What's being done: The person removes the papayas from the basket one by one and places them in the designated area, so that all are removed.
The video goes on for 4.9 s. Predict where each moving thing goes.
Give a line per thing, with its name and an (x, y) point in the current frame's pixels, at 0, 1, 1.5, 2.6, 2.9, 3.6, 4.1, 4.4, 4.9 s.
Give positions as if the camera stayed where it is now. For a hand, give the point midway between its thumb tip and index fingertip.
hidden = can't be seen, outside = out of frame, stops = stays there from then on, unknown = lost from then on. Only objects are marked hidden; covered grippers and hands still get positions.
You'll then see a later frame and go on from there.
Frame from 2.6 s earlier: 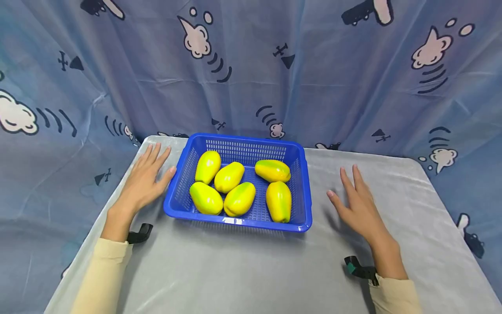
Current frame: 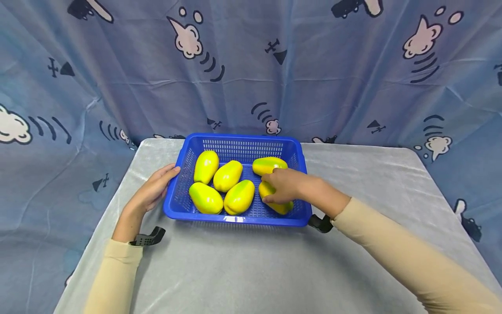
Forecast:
yellow-green papaya: (275, 197) (270, 192) (268, 190) (277, 177) (286, 172) (302, 167) (316, 164) (321, 167) (327, 170)
right hand: (270, 190) (269, 189) (269, 185) (283, 170) (294, 164) (312, 158) (328, 156) (332, 158) (339, 163)

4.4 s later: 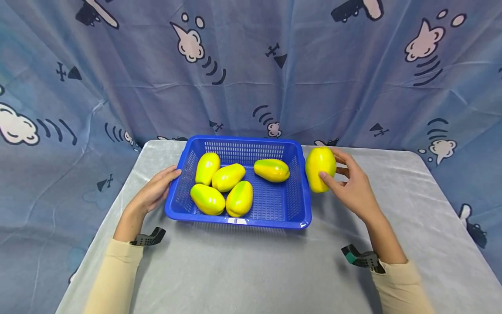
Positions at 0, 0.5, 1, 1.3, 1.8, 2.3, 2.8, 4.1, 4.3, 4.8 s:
yellow-green papaya: (321, 169) (330, 172) (329, 177) (326, 180) (323, 181) (324, 182) (321, 183) (318, 179) stops
right hand: (332, 161) (340, 166) (338, 170) (336, 173) (335, 175) (334, 175) (332, 175) (307, 165) (302, 164) (286, 166)

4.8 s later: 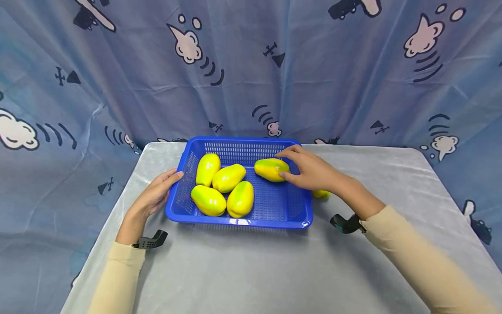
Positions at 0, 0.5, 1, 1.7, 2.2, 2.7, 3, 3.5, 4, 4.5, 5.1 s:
yellow-green papaya: (272, 170) (271, 170) (271, 169) (270, 171) (264, 175) (265, 171) (266, 173) (263, 174) (278, 173) (293, 174) (312, 175)
right hand: (286, 165) (275, 166) (271, 167) (271, 167) (267, 171) (269, 168) (271, 169) (267, 171) (285, 170) (301, 169) (322, 171)

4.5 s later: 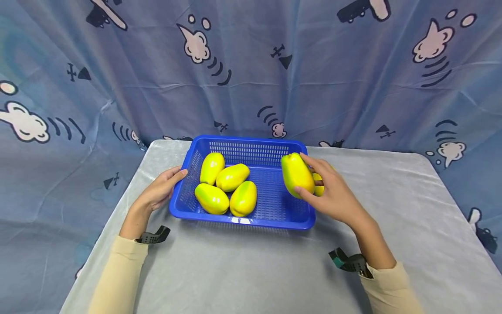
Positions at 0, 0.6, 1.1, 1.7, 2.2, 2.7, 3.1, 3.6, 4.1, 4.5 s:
yellow-green papaya: (297, 175) (316, 177) (333, 175) (346, 176) (354, 179) (356, 184) (354, 188) (351, 189) stops
right hand: (305, 171) (326, 173) (343, 171) (358, 169) (364, 173) (365, 176) (363, 180) stops

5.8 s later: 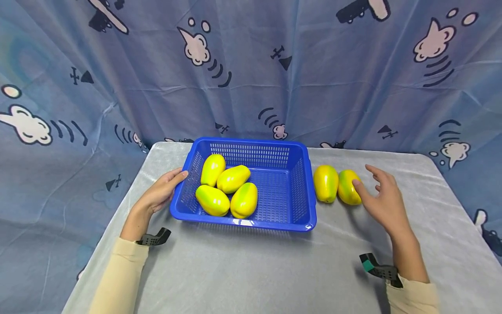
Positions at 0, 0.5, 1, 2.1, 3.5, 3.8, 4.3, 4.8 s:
right hand: (368, 173) (356, 172) (331, 171) (283, 169) (253, 197) (250, 203) stops

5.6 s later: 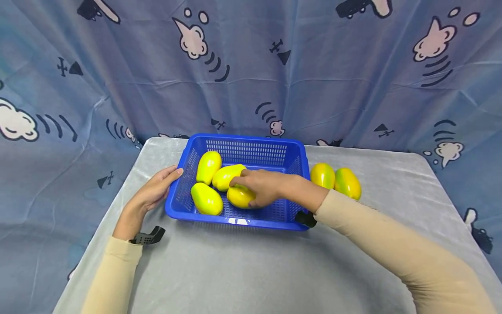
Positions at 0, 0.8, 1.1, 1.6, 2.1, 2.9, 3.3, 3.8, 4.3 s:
yellow-green papaya: (243, 196) (249, 193) (251, 192) (261, 187) (275, 178) (296, 172) (310, 174) (331, 170) (353, 165)
right hand: (247, 197) (254, 193) (256, 192) (264, 185) (282, 174) (307, 167) (321, 170) (344, 165) (367, 159)

